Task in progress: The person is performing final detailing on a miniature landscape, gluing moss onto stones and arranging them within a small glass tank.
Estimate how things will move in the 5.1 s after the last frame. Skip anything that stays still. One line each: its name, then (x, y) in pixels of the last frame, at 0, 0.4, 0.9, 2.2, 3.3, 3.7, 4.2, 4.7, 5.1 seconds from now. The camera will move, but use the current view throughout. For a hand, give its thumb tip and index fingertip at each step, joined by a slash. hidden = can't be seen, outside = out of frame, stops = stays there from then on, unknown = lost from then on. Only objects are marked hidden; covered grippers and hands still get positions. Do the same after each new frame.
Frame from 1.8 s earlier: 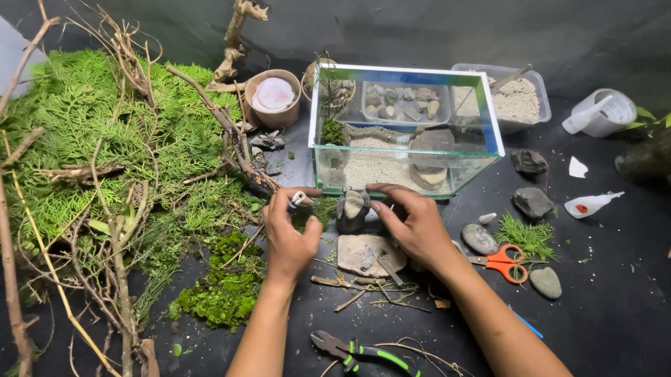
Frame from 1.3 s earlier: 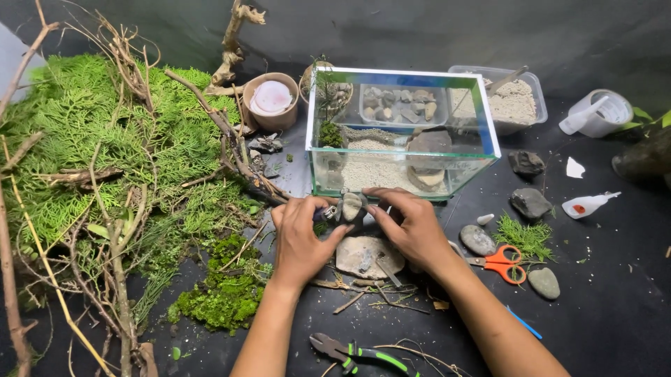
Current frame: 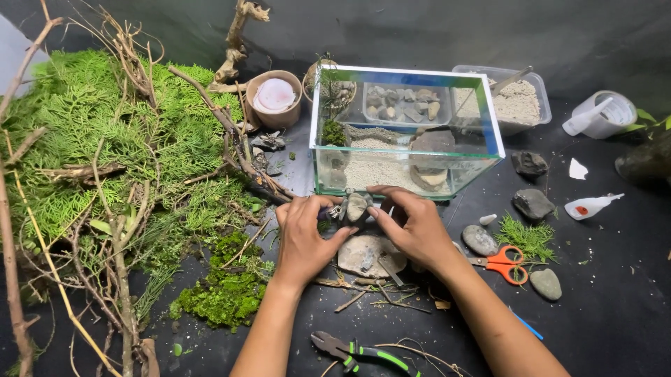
right hand: (368, 207)/(379, 212) (370, 209)/(380, 210) (371, 213)/(380, 212) (370, 213)/(382, 214) (373, 210)/(382, 208) (369, 222)/(379, 211) (370, 222)/(376, 208) (369, 223)/(375, 212) (378, 209)/(375, 193)

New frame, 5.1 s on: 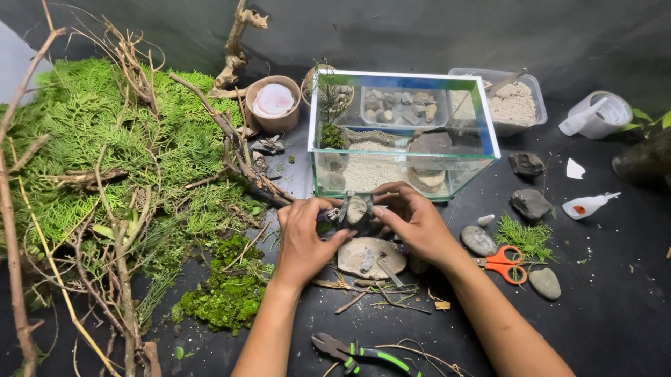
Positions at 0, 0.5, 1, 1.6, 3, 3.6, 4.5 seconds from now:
blue lighter: (328, 216) (329, 216) (330, 217) (329, 217) (261, 211) (248, 214) (304, 247)
left hand: (353, 236)/(332, 215) (352, 237)/(332, 216) (352, 238)/(332, 216) (352, 238)/(332, 217) (284, 208)/(280, 208) (260, 218)/(253, 205) (298, 255)/(309, 248)
right hand: (377, 211)/(373, 195) (374, 212)/(371, 197) (375, 212)/(371, 197) (375, 212)/(372, 197) (378, 213)/(374, 190) (414, 206)/(410, 191) (475, 353)/(473, 343)

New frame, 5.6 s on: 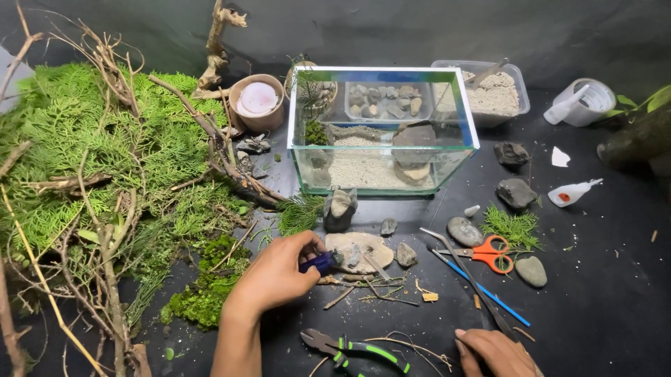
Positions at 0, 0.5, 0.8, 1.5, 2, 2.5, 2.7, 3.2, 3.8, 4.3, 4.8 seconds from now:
left hand: (311, 272)/(322, 256) (312, 267)/(323, 252) (312, 265)/(325, 248) (132, 285)/(0, 307) (283, 258)/(278, 258) (309, 262)/(302, 263) (311, 263)/(305, 250) (326, 276)/(324, 255) (327, 272)/(326, 254) (326, 270)/(325, 249) (322, 268)/(322, 252)
right hand: (463, 340)/(458, 331) (464, 339)/(458, 332) (465, 338)/(459, 332) (462, 342)/(465, 342) (458, 347)/(459, 345) (452, 350)/(455, 349) (454, 350)/(456, 345) (454, 354)/(457, 349) (456, 352)/(458, 348) (455, 349)/(458, 344) (451, 322)/(448, 314)

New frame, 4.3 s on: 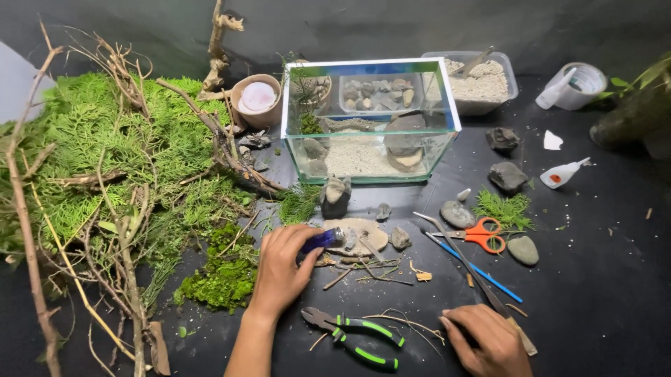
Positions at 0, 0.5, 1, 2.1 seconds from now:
blue lighter: (322, 241) (321, 238) (340, 235) (326, 232)
left hand: (322, 250)/(320, 230) (318, 248)/(318, 233) (334, 249)/(325, 249) (323, 245)/(314, 243)
right hand: (443, 319)/(446, 314) (438, 293)/(435, 285) (358, 246)/(346, 220) (375, 236)/(369, 218)

